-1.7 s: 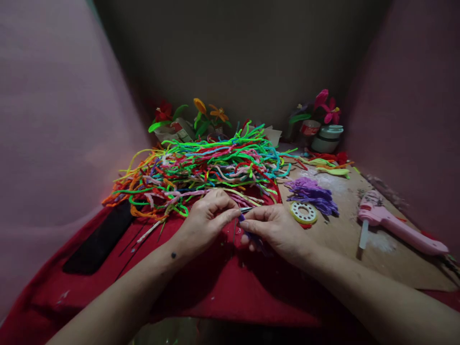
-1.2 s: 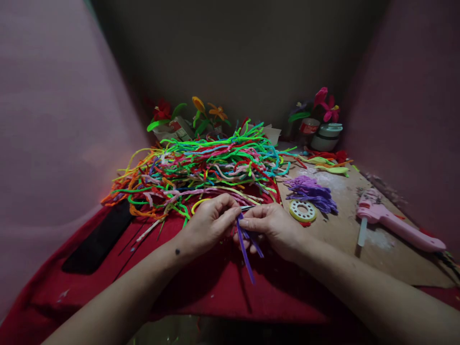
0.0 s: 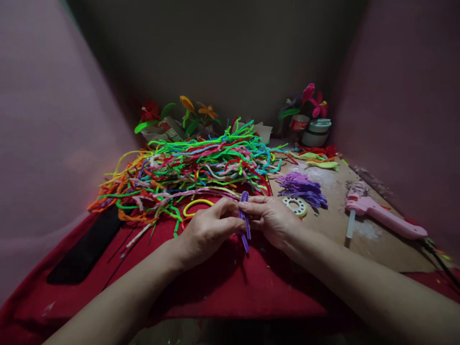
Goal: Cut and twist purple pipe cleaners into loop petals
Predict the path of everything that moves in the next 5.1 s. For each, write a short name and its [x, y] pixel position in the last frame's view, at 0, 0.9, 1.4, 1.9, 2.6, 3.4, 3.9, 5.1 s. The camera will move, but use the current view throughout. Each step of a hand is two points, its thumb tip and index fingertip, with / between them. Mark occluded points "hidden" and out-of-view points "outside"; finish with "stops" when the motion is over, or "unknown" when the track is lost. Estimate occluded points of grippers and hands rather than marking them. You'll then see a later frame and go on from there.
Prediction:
purple pipe cleaner petal: [245, 216] [241, 210] [239, 209] [241, 205] [239, 201] [241, 207] [238, 205] [246, 203]
left hand: [241, 227]/[244, 225] [243, 217]/[238, 223] [241, 214]/[236, 221] [242, 213]/[241, 222] [234, 218]/[233, 223] [236, 222]/[239, 224] [241, 219]/[241, 221] [238, 228]/[238, 216]
right hand: [239, 205]/[240, 208] [235, 208]/[241, 214] [234, 214]/[235, 210] [238, 204]/[237, 208] [243, 199]/[244, 203] [238, 210]/[242, 216] [237, 209]/[236, 212] [243, 201]/[245, 203]

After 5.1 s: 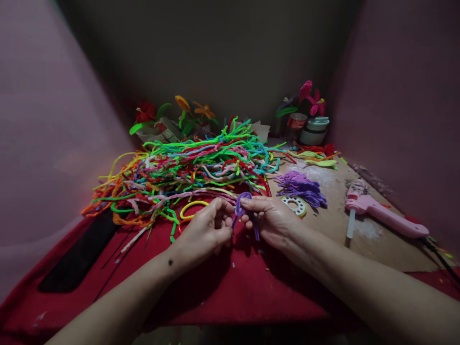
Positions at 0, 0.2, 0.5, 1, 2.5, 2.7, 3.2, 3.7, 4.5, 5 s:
purple pipe cleaner petal: [243, 204] [242, 204] [239, 206] [240, 207] [230, 198] [232, 201] [232, 220] [232, 221] [233, 215] [233, 213]
left hand: [235, 231]/[236, 218] [225, 235]/[229, 229] [227, 237]/[228, 233] [238, 219]/[235, 223] [230, 212]/[233, 208] [230, 213]/[233, 212] [233, 219]/[235, 222] [231, 219]/[230, 223] [231, 221]/[233, 221] [231, 219]/[227, 230]

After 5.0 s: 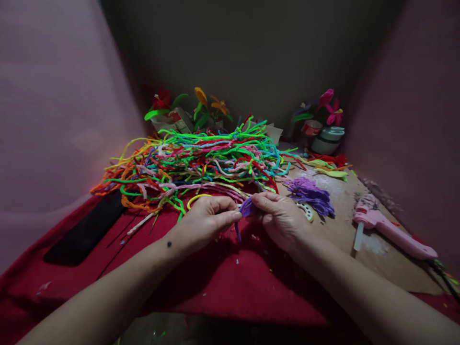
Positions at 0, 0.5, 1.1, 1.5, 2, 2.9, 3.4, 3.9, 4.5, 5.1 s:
purple pipe cleaner petal: [245, 210] [248, 202] [242, 220] [237, 220] [239, 224] [238, 220] [240, 214] [239, 214] [238, 223] [233, 227]
left hand: [243, 215]/[237, 226] [246, 209]/[238, 221] [242, 211]/[244, 214] [239, 206]/[234, 216] [241, 205]/[235, 216] [243, 208]/[235, 219] [242, 214]/[235, 221] [242, 212]/[241, 215] [242, 210]/[242, 216] [241, 210]/[232, 225]
right hand: [252, 198]/[252, 204] [247, 204]/[238, 204] [236, 223]/[234, 236] [235, 219]/[230, 234] [243, 217]/[240, 230] [233, 226]/[237, 241] [236, 223]/[241, 233] [236, 224]/[241, 236] [229, 228]/[233, 239] [228, 234]/[241, 244]

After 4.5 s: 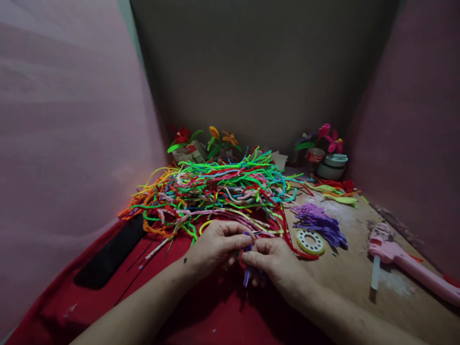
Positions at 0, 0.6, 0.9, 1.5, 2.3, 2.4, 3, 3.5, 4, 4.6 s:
purple pipe cleaner petal: [248, 251] [243, 255] [245, 255] [249, 244] [248, 243] [248, 242] [248, 244] [252, 244] [249, 248] [256, 234]
left hand: [252, 238]/[252, 244] [250, 239]/[242, 253] [251, 236]/[246, 242] [249, 229]/[246, 235] [250, 238]/[247, 246] [252, 239]/[249, 243] [251, 240]/[249, 246] [256, 240]/[251, 244] [257, 232]/[253, 238] [247, 239]/[245, 249]
right hand: [240, 257]/[243, 267] [238, 263]/[251, 274] [242, 260]/[256, 271] [248, 250]/[247, 258] [247, 246]/[246, 267] [246, 245]/[247, 267] [245, 251]/[247, 269] [247, 251]/[246, 267] [246, 251]/[247, 264] [250, 236]/[252, 242]

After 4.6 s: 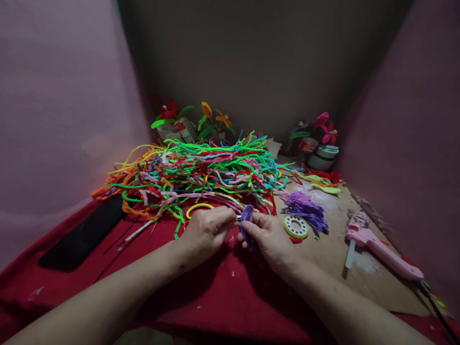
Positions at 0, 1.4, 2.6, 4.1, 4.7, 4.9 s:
purple pipe cleaner petal: [246, 219] [248, 214] [246, 211] [246, 215] [246, 208] [244, 218]
left hand: [236, 224]/[233, 234] [248, 222]/[242, 234] [243, 219]/[237, 226] [244, 225]/[239, 232] [236, 215]/[237, 219] [237, 223]/[243, 223]
right hand: [240, 221]/[240, 227] [250, 211]/[247, 223] [249, 217]/[247, 215] [246, 220]/[246, 220] [253, 216]/[247, 209] [256, 212]/[250, 211]

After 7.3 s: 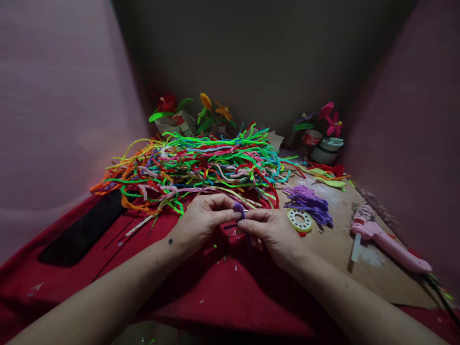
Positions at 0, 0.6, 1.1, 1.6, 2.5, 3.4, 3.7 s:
purple pipe cleaner petal: [240, 214] [240, 223] [243, 220] [245, 217] [249, 212] stops
left hand: [242, 216]/[241, 216] [243, 213]/[238, 219] [234, 194]/[234, 207] [245, 212]/[243, 217] [244, 209]/[244, 216] [241, 211]/[246, 213] [245, 219]/[244, 231]
right hand: [239, 223]/[237, 228] [237, 227]/[242, 237] [239, 222]/[242, 234] [242, 220]/[242, 228] [248, 212]/[246, 213] [248, 211]/[251, 218] [247, 213]/[246, 221]

